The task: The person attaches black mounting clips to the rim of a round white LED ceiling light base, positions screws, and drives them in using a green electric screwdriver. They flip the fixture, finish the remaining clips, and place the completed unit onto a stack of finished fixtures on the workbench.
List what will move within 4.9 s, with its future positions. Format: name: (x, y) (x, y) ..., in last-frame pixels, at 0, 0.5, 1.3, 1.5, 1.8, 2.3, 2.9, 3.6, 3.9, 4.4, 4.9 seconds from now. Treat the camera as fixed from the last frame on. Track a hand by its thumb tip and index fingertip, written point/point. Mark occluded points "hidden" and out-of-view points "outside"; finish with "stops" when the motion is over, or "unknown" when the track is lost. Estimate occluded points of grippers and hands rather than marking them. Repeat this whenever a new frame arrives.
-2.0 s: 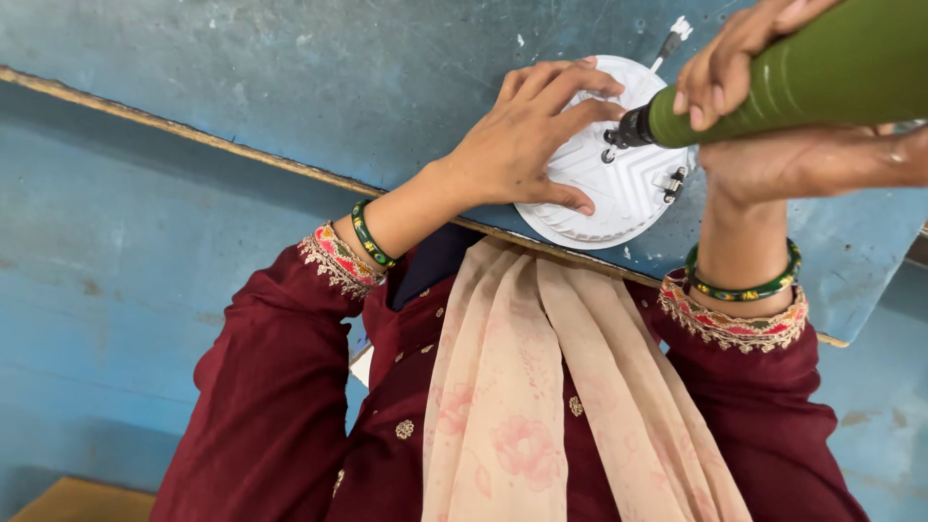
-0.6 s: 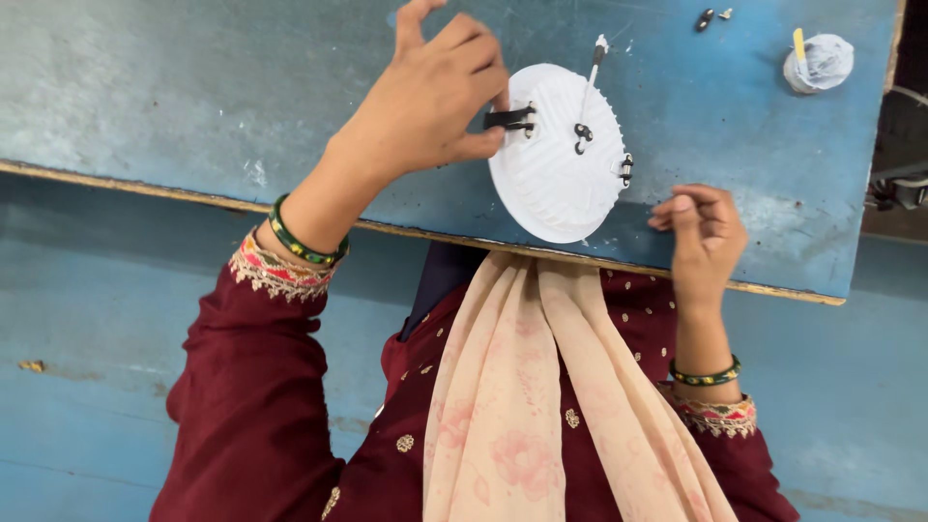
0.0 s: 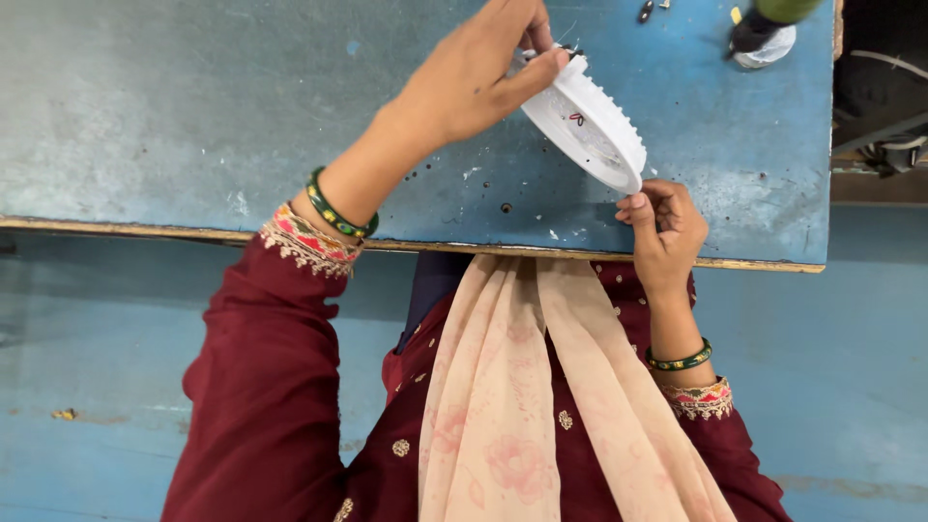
round white LED light fixture: (583, 123) (512, 147) (499, 160) (499, 160) (499, 160) (508, 158) (508, 158) (508, 155) stops
green electric screwdriver: (771, 17) (771, 17) (758, 15) (769, 35) (742, 58) (679, 11) (667, 47) (661, 58) (652, 69) (669, 91) (678, 94)
left hand: (556, 63)/(538, 42) (442, 93)/(461, 66) (573, 175)/(624, 148) (572, 207)/(631, 205) (590, 185)/(595, 139) (525, 201)/(525, 123) (529, 207)/(532, 139) (539, 210)/(537, 137) stops
right hand: (637, 193)/(639, 189) (691, 156)/(687, 136) outside outside (824, 88)/outside (651, 19)/outside (744, 45)/outside (772, 47)/outside (741, 65)/(657, 40) (793, 86)/outside (792, 86)/(662, 59)

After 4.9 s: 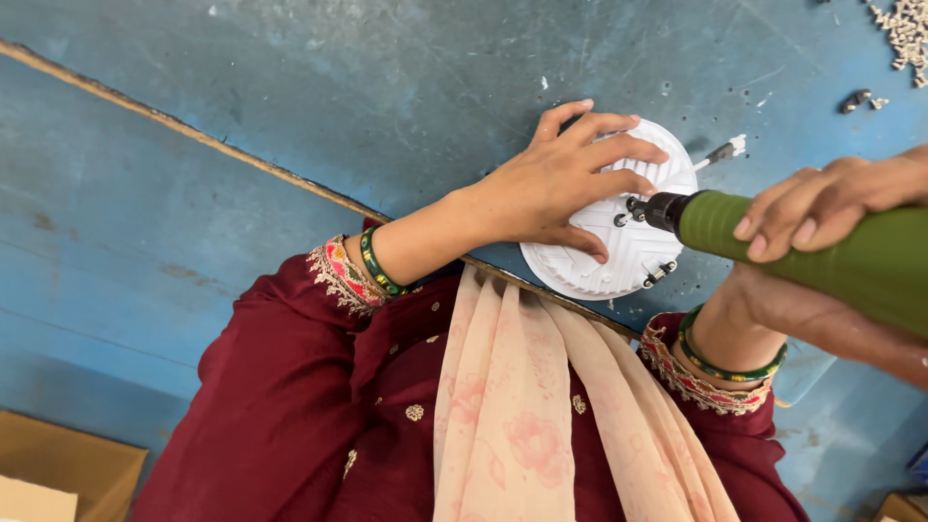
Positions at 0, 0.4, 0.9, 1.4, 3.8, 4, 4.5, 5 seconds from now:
round white LED light fixture: (609, 207) (611, 208) (612, 208) (611, 204) outside outside outside outside
green electric screwdriver: (805, 246) (789, 240) (775, 245) (797, 265) hidden hidden hidden hidden
left hand: (596, 261)/(645, 196) (597, 261)/(647, 198) (599, 261)/(648, 195) (601, 254)/(652, 185) outside outside outside outside
right hand: outside/(833, 227) outside/(835, 229) outside/(854, 234) outside/(875, 214) (665, 283)/(662, 287) (659, 280)/(657, 285) (679, 287)/(672, 288) (712, 278)/(753, 260)

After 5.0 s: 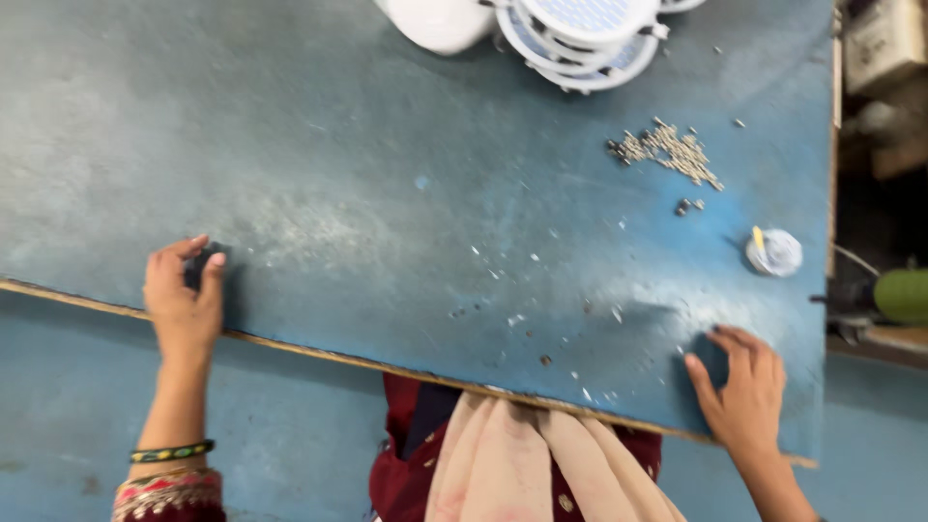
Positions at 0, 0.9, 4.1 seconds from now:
left hand: (221, 255)/(201, 242) (239, 255)/(216, 243) (360, 117)/(348, 115)
right hand: (691, 363)/(715, 337) (695, 368)/(728, 339) (701, 334)/(727, 322)

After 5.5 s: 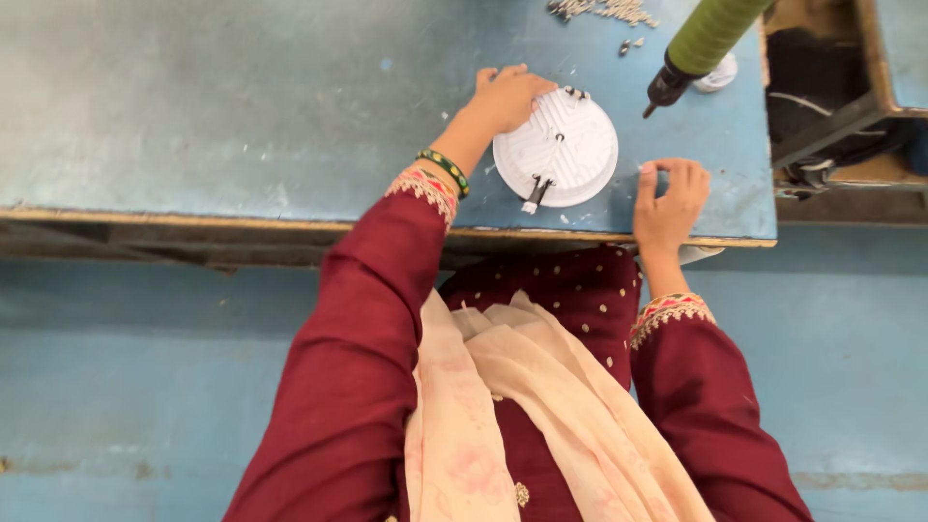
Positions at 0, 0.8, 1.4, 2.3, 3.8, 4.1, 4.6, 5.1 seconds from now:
round white LED light fixture: (555, 146) (559, 153) (537, 178) (539, 178) (540, 176) (541, 174) (539, 175) (521, 183)
left hand: (540, 103)/(565, 84) (532, 161)/(536, 153) (541, 138)/(544, 120) (550, 156)/(540, 153) (547, 151)/(533, 133) (546, 149)/(536, 132) (537, 143)/(534, 137) (578, 84)/(574, 77)
right hand: (646, 166)/(655, 169) (585, 156)/(611, 113) (563, 196)/(593, 150) (566, 198)/(594, 151) (567, 197)/(594, 154) (568, 196)/(594, 155) (573, 185)/(595, 146) (572, 172)/(578, 163)

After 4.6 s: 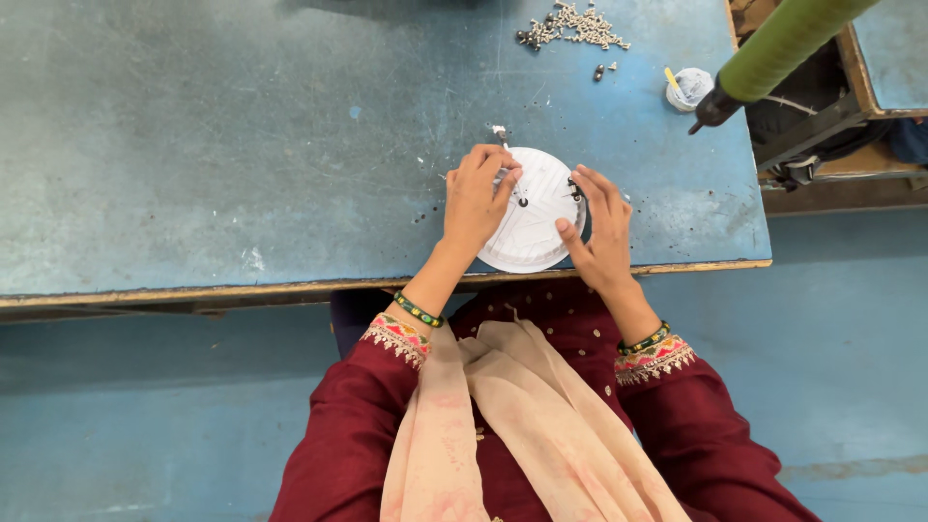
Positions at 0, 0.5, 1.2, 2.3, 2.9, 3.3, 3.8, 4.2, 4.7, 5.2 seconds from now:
round white LED light fixture: (523, 209) (505, 218) (505, 214) (521, 209) (521, 210) (522, 211) (522, 213) (524, 223) (528, 133) (551, 135)
small black clip with screws: (599, 73) (599, 73) hidden (425, 164) (442, 170) (528, 192) (475, 155) (445, 180) (430, 179) (436, 170)
left hand: (519, 175)/(515, 170) (555, 113)/(550, 105) (541, 104)/(545, 82) (421, 165)/(417, 162) (441, 179)/(436, 169) (522, 197)/(522, 188) (469, 171)/(470, 158) (441, 191)/(439, 179) (427, 188)/(425, 178) (435, 181)/(434, 170)
right hand: (559, 218)/(578, 176) (557, 202)/(562, 192) (557, 201)/(562, 192) (569, 201)/(581, 182) (566, 204)/(580, 183) (563, 208)/(579, 185) (535, 255)/(569, 190) (515, 292)/(519, 247) (550, 133)/(561, 104) (636, 104)/(599, 107)

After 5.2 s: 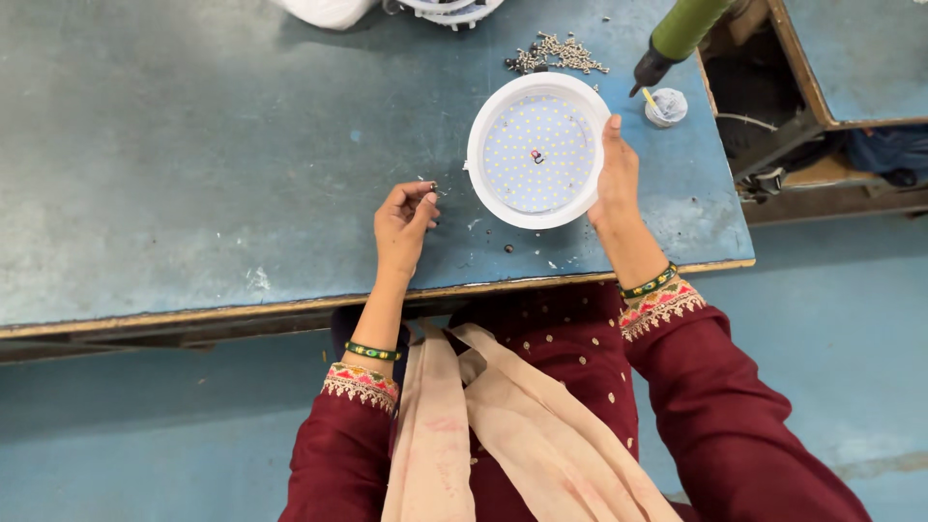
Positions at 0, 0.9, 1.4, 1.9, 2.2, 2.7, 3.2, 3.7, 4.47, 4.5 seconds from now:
round white LED light fixture: (539, 151) (527, 156) (519, 218) (511, 219) (511, 220) (513, 230) (512, 232) (511, 235) stops
small black clip with screws: (434, 186) (400, 178) (408, 182) (425, 188) (428, 188) (431, 190) (444, 198) (513, 207) stops
left hand: (432, 197)/(431, 188) (404, 187)/(399, 178) (411, 190)/(406, 180) (425, 196)/(420, 188) (428, 197)/(423, 186) (432, 199)/(428, 189) (445, 204)/(443, 195) (507, 212)/(508, 202) stops
right hand: (617, 119)/(582, 124) (558, 137)/(562, 116) (483, 280)/(471, 246) (534, 182)/(537, 174) (520, 178)/(527, 173) (513, 182)/(525, 181) (507, 191)/(518, 183) (506, 192)/(512, 187) stops

